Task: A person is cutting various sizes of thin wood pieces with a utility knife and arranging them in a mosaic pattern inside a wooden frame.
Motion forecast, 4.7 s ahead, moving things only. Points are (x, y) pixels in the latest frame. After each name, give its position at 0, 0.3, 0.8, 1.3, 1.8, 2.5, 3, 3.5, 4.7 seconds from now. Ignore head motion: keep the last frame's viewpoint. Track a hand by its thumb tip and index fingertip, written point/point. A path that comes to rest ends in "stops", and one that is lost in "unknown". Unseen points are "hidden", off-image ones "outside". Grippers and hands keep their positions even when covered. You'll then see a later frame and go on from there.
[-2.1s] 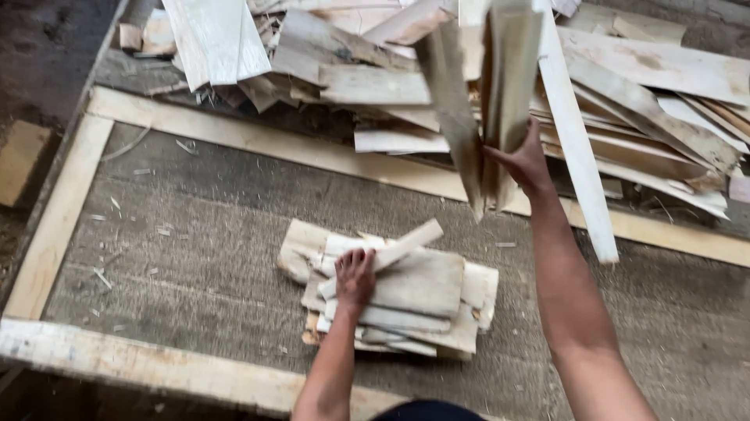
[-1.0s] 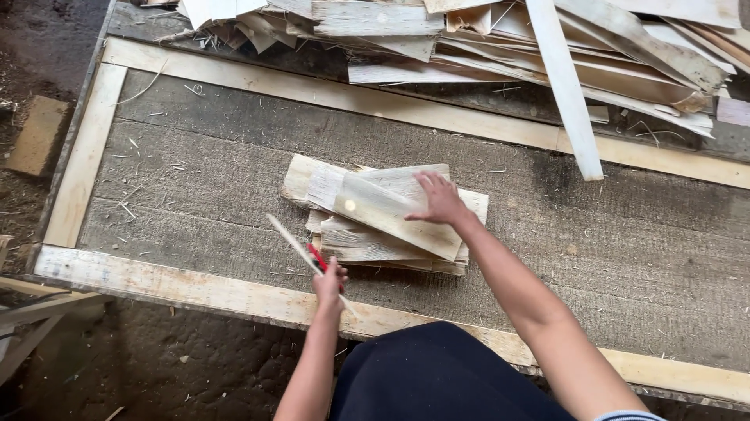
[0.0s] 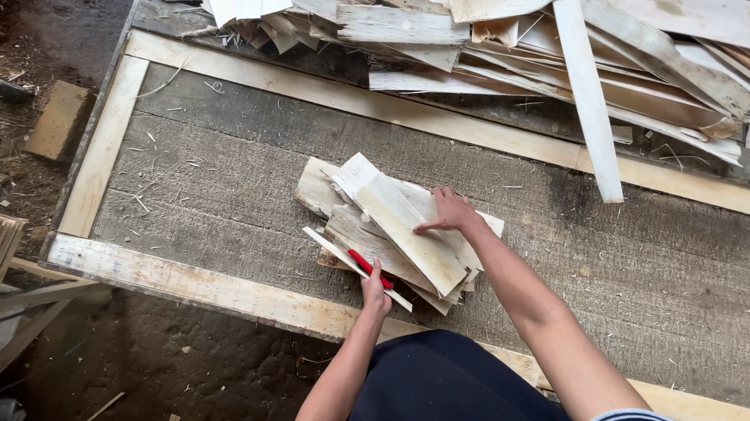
red utility knife: (366, 267) (366, 266) (361, 268) (383, 282) (479, 313) (680, 389) outside outside (687, 363)
narrow wooden straightedge strip: (355, 268) (355, 267) (349, 267) (367, 270) (469, 285) (689, 362) outside outside (677, 363)
stack of veneer scraps: (398, 237) (396, 239) (397, 243) (419, 258) (529, 318) outside outside outside (749, 344)
smooth yellowish veneer piece: (411, 235) (413, 240) (413, 247) (445, 276) (552, 342) outside outside outside (738, 326)
white veneer piece with speckled back: (357, 175) (364, 177) (369, 182) (493, 259) outside outside outside outside outside
left hand: (378, 258)/(371, 263) (377, 264)/(371, 267) (374, 264)/(368, 262) (398, 279)/(391, 274) (499, 321)/(489, 316) (684, 408)/(677, 402) outside/(749, 380) outside (711, 362)/(682, 356)
right hand: (411, 232)/(430, 197) (415, 238)/(435, 208) (416, 245)/(437, 220) (459, 281)/(483, 250) (590, 364)/(611, 346) outside outside outside outside

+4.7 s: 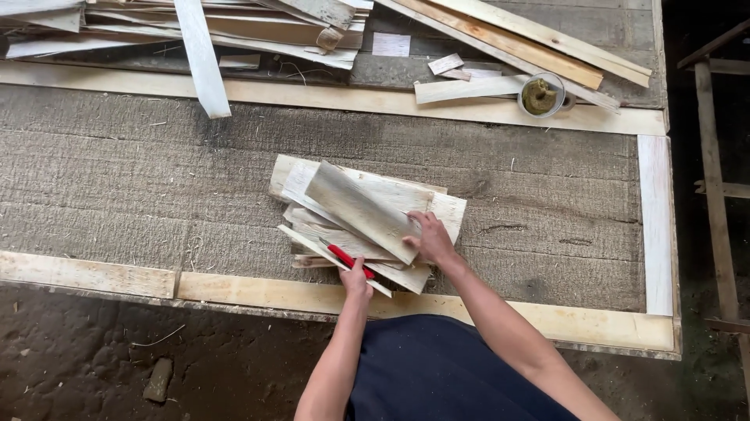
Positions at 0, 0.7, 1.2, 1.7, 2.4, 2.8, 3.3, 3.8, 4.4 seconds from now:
red utility knife: (346, 258) (295, 252) (309, 215) (228, 228) (305, 203) (319, 186) (291, 200) (329, 211) (359, 231)
narrow wooden straightedge strip: (334, 260) (308, 232) (283, 206) (205, 229) (286, 198) (293, 178) (269, 191) (316, 204) (331, 230)
stack of veneer scraps: (366, 225) (354, 211) stops
smooth yellowish veneer piece: (363, 212) (375, 178) (339, 206) (245, 207) (246, 195) stops
white veneer piece with speckled back: (307, 187) (307, 187) (307, 187) (313, 197) (342, 165) (342, 171) (330, 194) (337, 193) (330, 184)
left hand: (363, 253)/(349, 255) (312, 250)/(305, 253) (329, 213)/(320, 218) (255, 221)/(243, 227) (319, 198)/(315, 198) (343, 187)/(331, 191) (313, 202)/(307, 205) (329, 217)/(335, 226) (343, 238)/(343, 243)
right hand: (402, 239)/(405, 215) (418, 199)/(424, 194) (386, 230)/(394, 227) (388, 226)/(406, 208) (427, 208)/(435, 204) (416, 224)/(429, 218) (381, 216)/(390, 206) (322, 239)/(329, 224) (355, 249)/(376, 231)

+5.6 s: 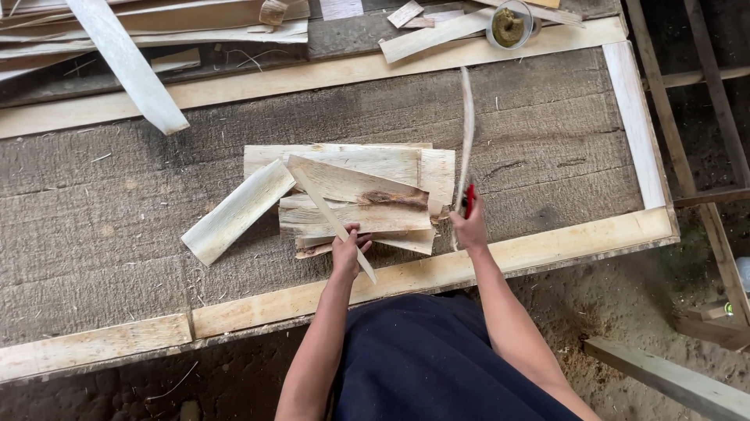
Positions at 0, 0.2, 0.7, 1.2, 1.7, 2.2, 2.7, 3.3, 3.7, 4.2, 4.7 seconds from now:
red utility knife: (470, 200) (468, 212) (463, 206) (411, 206) (434, 209) (404, 200) (325, 252) (368, 175) (386, 171) (336, 207) (351, 176)
narrow wooden straightedge strip: (332, 220) (331, 219) (330, 219) (281, 232) (271, 235) (291, 225) (263, 236) (198, 289) (200, 287) (200, 271) (201, 290)
stack of veneer scraps: (357, 201) (357, 201) (357, 201) (309, 201) stops
smooth yellowish veneer piece: (239, 212) (239, 212) (239, 212) (203, 185) (189, 177) stops
white veneer piece with speckled back: (464, 158) (462, 168) (455, 168) (400, 167) (398, 175) (339, 138) (276, 214) (229, 250) (233, 249) (174, 217) (151, 237)
split veneer piece with dark knot: (357, 196) (357, 196) (357, 196) (301, 201) (283, 201) (283, 201) (283, 201) (285, 197) (289, 164) (241, 231) (220, 247)
wide veneer sheet with ragged end: (346, 163) (346, 163) (346, 163) (295, 163) (276, 171) (276, 171) (276, 171) (276, 171) (276, 171) (276, 171) (274, 180)
left hand: (353, 231)/(358, 225) (353, 231)/(357, 225) (355, 233)/(356, 225) (307, 238)/(306, 231) (294, 245)/(298, 240) (313, 231)/(319, 222) (299, 233)/(291, 234) (236, 273)/(227, 270) (238, 273)/(230, 271) (244, 261)/(248, 250) (241, 271)/(233, 273)
right hand: (444, 217)/(460, 196) (452, 224)/(465, 206) (448, 225)/(456, 203) (399, 227)/(402, 202) (415, 217)/(426, 222) (389, 210)/(394, 201) (329, 259)/(325, 247) (355, 191)/(361, 193) (368, 177)/(373, 180) (320, 229)/(330, 225) (335, 200)/(347, 201)

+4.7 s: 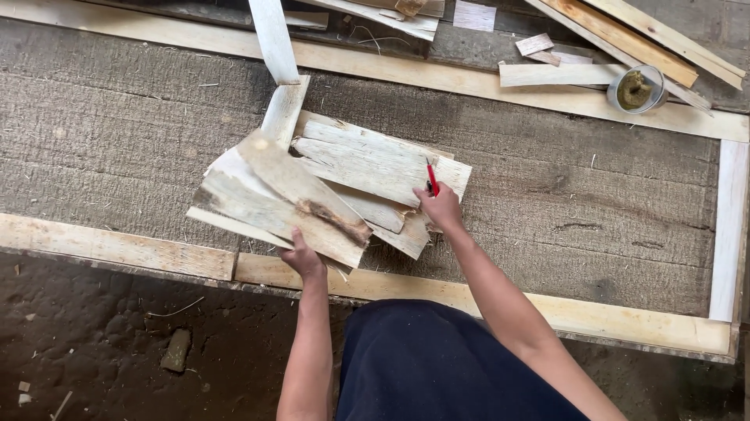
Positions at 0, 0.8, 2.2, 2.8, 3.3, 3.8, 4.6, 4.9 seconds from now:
red utility knife: (432, 179) (486, 179) (628, 226) (607, 257) (616, 262) (641, 253) (649, 234) (618, 239)
narrow wooden straightedge strip: (258, 234) (262, 204) (553, 160) (550, 187) (548, 203) (589, 206) (561, 208) (562, 220)
white veneer piece with speckled back: (234, 170) (241, 138) (328, 197) stops
split veneer piece with dark knot: (291, 201) (295, 174) (334, 150) stops
wide veneer sheet with ragged end: (366, 158) (411, 137) (585, 219) (605, 223) (584, 215) (608, 214) stops
left hand: (299, 231)/(290, 229) (306, 202)/(297, 202) (540, 205)/(534, 207) (560, 198)/(552, 189) (550, 211)/(547, 205) (577, 214)/(589, 202) (564, 202)/(558, 196) (563, 213)/(557, 208)
right hand: (410, 196)/(419, 201) (465, 178)/(472, 179) (613, 225)/(608, 224) (603, 241)/(602, 243) (609, 249)/(603, 255) (618, 248)/(620, 261) (623, 238)/(621, 247) (592, 256)/(606, 260)

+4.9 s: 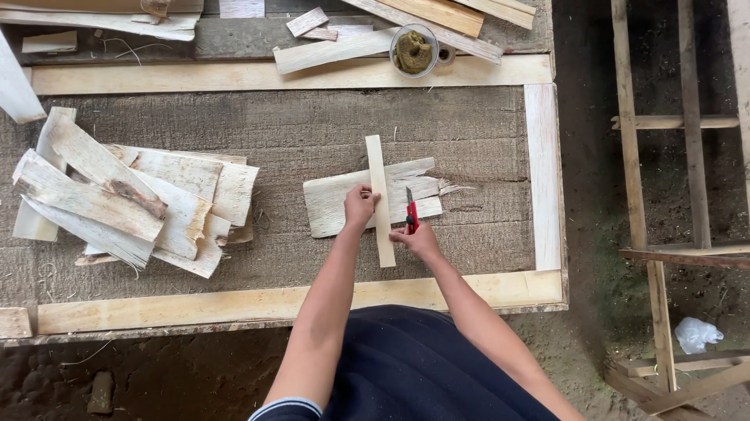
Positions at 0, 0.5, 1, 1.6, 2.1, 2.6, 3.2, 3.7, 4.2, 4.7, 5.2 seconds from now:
red utility knife: (411, 214) (424, 206) (418, 213) (422, 209) (422, 207) (422, 205) (416, 202) (401, 178) (398, 177) (397, 179) (404, 224)
narrow wooden straightedge strip: (380, 200) (386, 190) (383, 181) (385, 174) stops
left hand: (378, 194)/(373, 189) (392, 211)/(383, 182) (389, 206)/(381, 174) (396, 211)/(386, 175) (395, 212)/(386, 174) (395, 212)/(387, 175) (394, 213)/(386, 176) (394, 213)/(387, 176) (390, 211)/(387, 177) (388, 202)/(387, 177) (393, 210)/(385, 174)
right hand: (388, 236)/(403, 238) (399, 223)/(410, 225) (399, 235)/(409, 235) (404, 229)/(414, 229) (403, 227)/(413, 228) (403, 226)/(413, 227) (401, 215)/(411, 221) (394, 193)/(401, 194) (389, 194)/(397, 195) (388, 193)/(398, 194) (398, 241)/(406, 243)

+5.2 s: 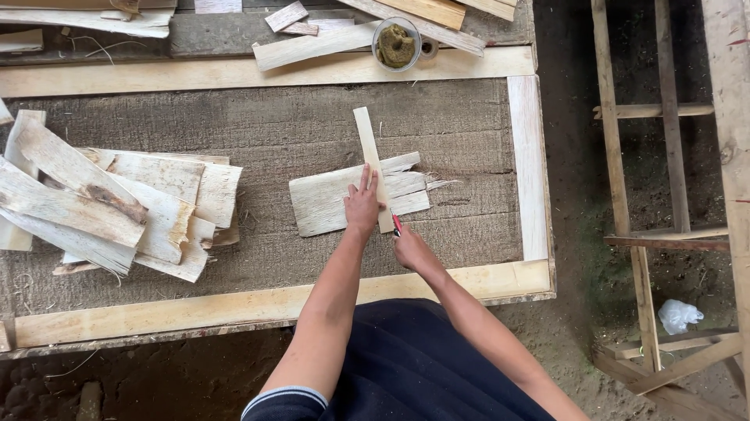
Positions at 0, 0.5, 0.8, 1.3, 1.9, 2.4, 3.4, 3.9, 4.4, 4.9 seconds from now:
red utility knife: (396, 223) (397, 193) (389, 176) (385, 173) (383, 173) (390, 203) (411, 207) (396, 178) (385, 171) (384, 175)
right hand: (390, 241)/(398, 242) (390, 211)/(399, 207) (385, 190)/(393, 188) (377, 191)/(385, 189) (374, 190)/(385, 187) (382, 213)/(393, 214) (408, 217)/(412, 219) (391, 186)/(399, 190) (374, 185)/(383, 188) (375, 190)/(383, 195)

